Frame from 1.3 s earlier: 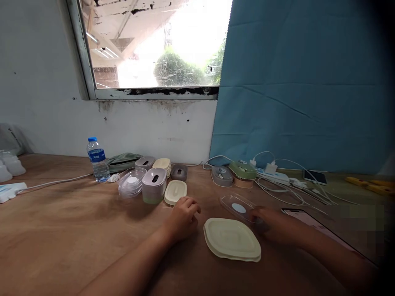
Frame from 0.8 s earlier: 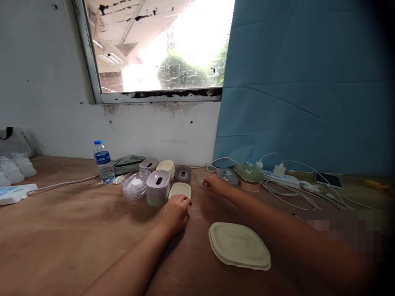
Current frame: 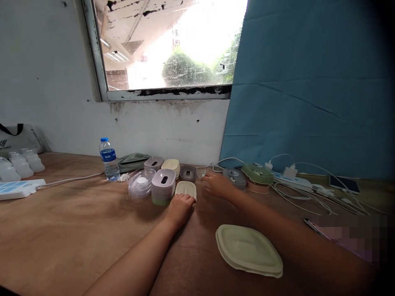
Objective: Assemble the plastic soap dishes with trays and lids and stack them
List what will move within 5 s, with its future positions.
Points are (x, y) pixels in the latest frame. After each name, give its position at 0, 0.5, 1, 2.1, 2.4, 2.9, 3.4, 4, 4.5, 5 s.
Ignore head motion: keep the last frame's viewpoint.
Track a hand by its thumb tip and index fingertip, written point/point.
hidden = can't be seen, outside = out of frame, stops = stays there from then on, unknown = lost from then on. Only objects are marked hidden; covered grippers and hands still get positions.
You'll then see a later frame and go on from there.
cream soap dish base: (249, 251) (250, 254) (238, 230) (188, 190) stops
clear soap dish lid: (234, 175) (234, 175) (234, 175) (234, 175) (234, 175) (230, 176) (236, 233) (244, 230) (245, 210) (232, 190)
gray slotted soap tray: (235, 179) (235, 179) (235, 179) (235, 179) (235, 179) (230, 179) (238, 245) (250, 256) (252, 257) (240, 250)
cream soap dish base: hidden hidden hidden hidden hidden hidden hidden (245, 252) (246, 253) (237, 248)
left hand: (193, 205)/(195, 204) (211, 223)/(215, 219) (229, 249)/(233, 240) (194, 205)/(195, 199) (195, 207)/(198, 199) (199, 208)/(204, 204) (214, 247)/(225, 219) (225, 231)/(221, 215) (228, 249)/(227, 222) (219, 273)/(223, 221)
right hand: (204, 187)/(201, 182) (252, 235)/(246, 235) (255, 217)/(247, 214) (245, 210)/(238, 201) (229, 188)/(232, 174) (229, 183)/(232, 176) (263, 266)/(253, 242) (267, 236)/(255, 221) (263, 213)/(259, 201) (245, 203)/(237, 202)

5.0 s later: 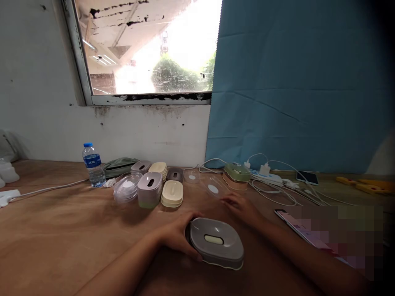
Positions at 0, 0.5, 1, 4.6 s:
clear soap dish lid: (213, 188) (190, 174) stops
gray slotted soap tray: (216, 242) (205, 238) (205, 238) (199, 216)
cream soap dish base: (214, 241) (206, 239) (205, 238) hidden
left hand: (198, 265)/(204, 217) (188, 258)/(198, 214) (186, 257)/(198, 213) (186, 253)/(197, 214)
right hand: (224, 200)/(218, 200) (193, 178)/(189, 176) (195, 180)/(190, 178) (193, 185)/(191, 180)

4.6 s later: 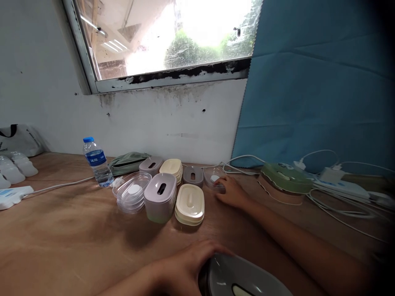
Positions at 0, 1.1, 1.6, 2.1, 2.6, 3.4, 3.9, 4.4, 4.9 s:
gray slotted soap tray: (244, 280) (240, 274) (240, 261) (257, 220) (279, 210) (276, 211) (271, 212) (272, 212) (261, 230)
cream soap dish base: hidden outside (249, 279) outside outside (191, 202) stops
left hand: outside/(231, 254) outside/(220, 243) outside/(214, 232) outside/(223, 265) outside (196, 220)/(200, 211) (197, 226)/(205, 213) (204, 223)/(208, 218) (226, 252)/(235, 226)
right hand: (217, 192)/(214, 185) outside/(247, 255) outside/(249, 245) (282, 258)/(270, 224) (302, 228)/(279, 211) (293, 230)/(281, 217) (290, 229)/(275, 215) (290, 231)/(281, 222) (297, 277)/(281, 241)

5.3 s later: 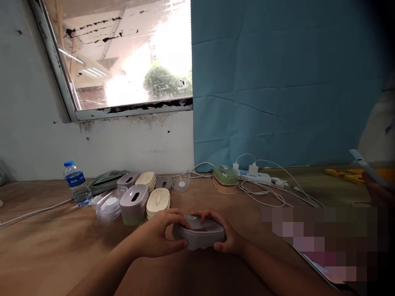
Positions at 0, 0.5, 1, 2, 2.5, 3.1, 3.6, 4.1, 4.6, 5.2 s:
gray slotted soap tray: (198, 233) (165, 170) (165, 176) (165, 179) stops
clear soap dish lid: (225, 173) (225, 173) (225, 173) (225, 173) (224, 173) (208, 182) (189, 243) (191, 245) (183, 218) (186, 234)
green slotted soap tray: (225, 176) (225, 176) (225, 176) (225, 176) (224, 176) (207, 187) (190, 254) stops
left hand: (186, 244)/(191, 231) (167, 175)/(167, 174) (168, 180)/(168, 180) (175, 187)/(176, 181) (188, 249)/(193, 241) (178, 231)/(185, 227) (175, 250)/(175, 217) (178, 281)/(184, 240) (164, 217)/(168, 216) (166, 221)/(176, 216)
right hand: (217, 248)/(204, 223) (211, 204)/(211, 206) (210, 207)/(211, 211) (212, 208)/(213, 208) (218, 178)/(230, 168) (209, 195)/(220, 185) (212, 278)/(201, 233) (215, 288)/(198, 229) (215, 288)/(204, 214) (214, 246)/(199, 237)

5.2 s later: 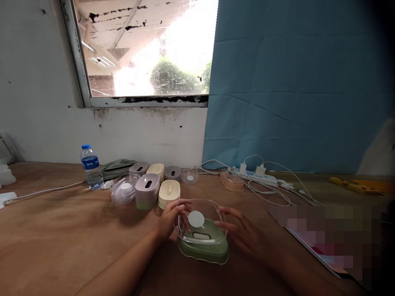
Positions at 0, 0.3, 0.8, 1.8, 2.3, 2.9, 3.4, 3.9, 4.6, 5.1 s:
clear soap dish lid: (201, 220) (204, 204) (189, 175) stops
green slotted soap tray: (203, 241) (203, 241) (203, 241) (203, 241) (203, 241) (203, 241) (204, 233) (205, 240) (208, 233) (208, 234)
left hand: (184, 206)/(192, 203) (180, 201)/(188, 201) (180, 209)/(184, 208) (182, 211)/(185, 211) (181, 212)/(185, 212) (182, 216)/(187, 217) (192, 230)/(193, 223) (207, 269)/(211, 237) (204, 259)/(202, 226) (200, 263)/(202, 221)
right hand: (229, 231)/(216, 222) (225, 217)/(217, 212) (194, 173)/(192, 168) (188, 181)/(190, 177) (190, 182)/(191, 179) (192, 182)/(192, 181) (207, 191)/(204, 191) (223, 236)/(216, 234) (225, 260)/(208, 234) (223, 266)/(209, 239)

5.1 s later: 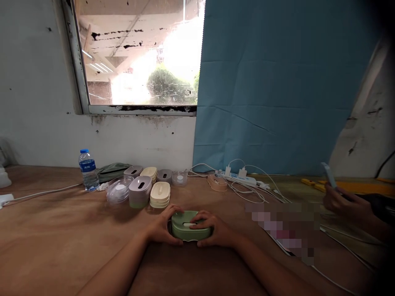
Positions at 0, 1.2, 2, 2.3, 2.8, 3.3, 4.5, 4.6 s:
green slotted soap tray: (191, 226) (188, 221) (189, 217) (194, 208) (207, 198) (208, 198) (206, 202) (206, 202)
cream soap dish base: (189, 226) (187, 222) (187, 231) (185, 223) (188, 227) (188, 216) (159, 189) (159, 189)
left hand: (181, 248)/(185, 214) (178, 243)/(178, 201) (176, 244)/(175, 197) (178, 242)/(176, 199) (175, 244)/(183, 235) (182, 231)/(188, 227) (163, 197)/(164, 196) (163, 197)/(164, 195)
right hand: (200, 249)/(190, 229) (197, 236)/(192, 225) (198, 229)/(195, 220) (201, 217)/(200, 211) (211, 202)/(211, 199) (211, 201)/(212, 199) (208, 207)/(211, 204) (208, 206)/(211, 204)

